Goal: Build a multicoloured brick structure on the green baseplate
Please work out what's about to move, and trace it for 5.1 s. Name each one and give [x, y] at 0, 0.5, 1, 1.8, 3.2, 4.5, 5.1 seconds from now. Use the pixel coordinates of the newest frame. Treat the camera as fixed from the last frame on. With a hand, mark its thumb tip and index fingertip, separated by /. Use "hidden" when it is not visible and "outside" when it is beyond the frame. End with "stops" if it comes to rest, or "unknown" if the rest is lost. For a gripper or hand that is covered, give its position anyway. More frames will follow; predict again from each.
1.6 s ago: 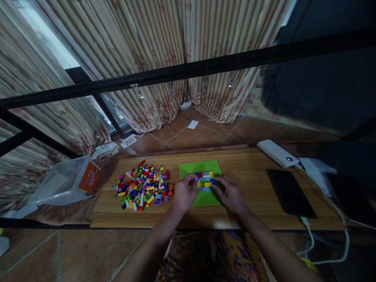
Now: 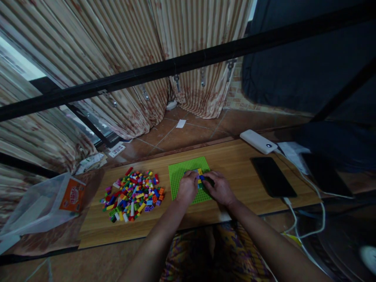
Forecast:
left hand: [197, 178]/[201, 177] [197, 178]/[201, 178] [197, 179]/[200, 175] [194, 184]/[196, 172] [212, 197]/[203, 179] [128, 226]/[125, 215] [118, 213]/[117, 207]
right hand: [204, 181]/[201, 178] [204, 181]/[201, 178] [205, 181]/[201, 178] [200, 184]/[197, 179] [208, 181]/[206, 180] stops

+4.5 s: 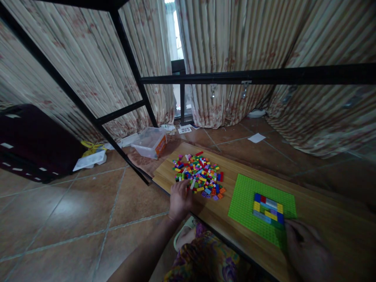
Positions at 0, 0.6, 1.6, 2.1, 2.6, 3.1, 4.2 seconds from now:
left hand: [190, 191]/[191, 182] [183, 176]/[184, 171] [225, 191]/[228, 186] [267, 207]/[272, 206] [269, 207]/[271, 209] [265, 206]/[269, 206] [259, 207]/[270, 201]

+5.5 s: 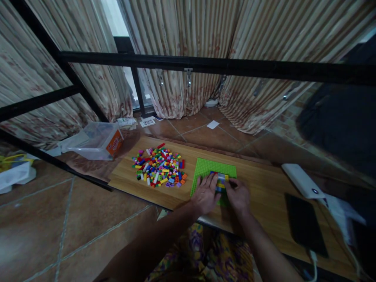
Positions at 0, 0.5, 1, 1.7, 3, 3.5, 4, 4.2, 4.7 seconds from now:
left hand: [220, 195]/[218, 176] [218, 193]/[218, 182] [219, 194]/[219, 182] [182, 176]/[186, 181] [128, 161]/[128, 162] stops
right hand: [226, 181]/[228, 180] [224, 181]/[229, 179] [224, 180]/[228, 179] [228, 180]/[227, 179] [171, 187]/[169, 188] [194, 189]/[192, 188] [222, 184]/[223, 182] [222, 182]/[222, 181] [220, 181]/[217, 180]

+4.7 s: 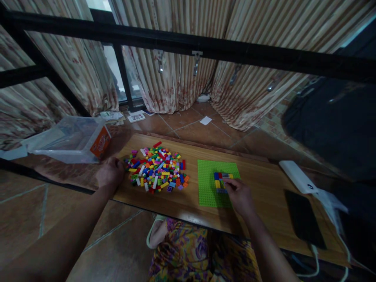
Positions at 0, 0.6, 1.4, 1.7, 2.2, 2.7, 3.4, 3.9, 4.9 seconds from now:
right hand: [226, 183]/[222, 181] [222, 180]/[220, 181] [221, 181]/[220, 181] [221, 182]/[220, 182] [225, 184]/[222, 182] [231, 187]/[226, 183] [219, 189]/[218, 182] [217, 189]/[217, 182] [221, 182]/[224, 179]

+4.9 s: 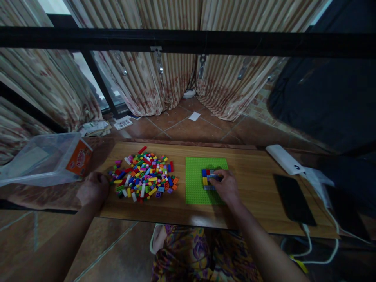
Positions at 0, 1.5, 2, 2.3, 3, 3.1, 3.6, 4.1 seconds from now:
small orange brick: [175, 187] [175, 187] [175, 187] [175, 189] [199, 189] [210, 185] stops
right hand: [211, 178]/[213, 175] [210, 177]/[214, 174] [192, 189]/[190, 184] [176, 192]/[173, 188] [202, 191]/[198, 186] [210, 188]/[208, 182] stops

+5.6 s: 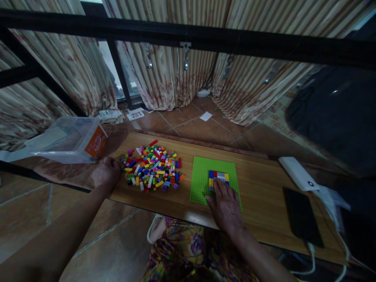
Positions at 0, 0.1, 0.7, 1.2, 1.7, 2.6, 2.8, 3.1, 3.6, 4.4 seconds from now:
green baseplate with multicoloured brick structure: [215, 182] [215, 182] [215, 181] [226, 186] [221, 194] [221, 191] [220, 190] [222, 189] stops
left hand: [117, 162]/[116, 163] [117, 162]/[116, 163] [117, 161]/[116, 163] [117, 161]/[116, 163] [116, 161]/[115, 162] [191, 190]/[189, 190] [206, 191]/[208, 198] [207, 190]/[206, 197] [206, 191]/[206, 195] [212, 188]/[208, 193]
right hand: [208, 195]/[212, 181] [210, 196]/[213, 182] [209, 178]/[205, 170] [222, 179]/[223, 172] [226, 183]/[229, 180] [235, 187]/[228, 181] [231, 187]/[225, 181] [231, 187]/[225, 178] stops

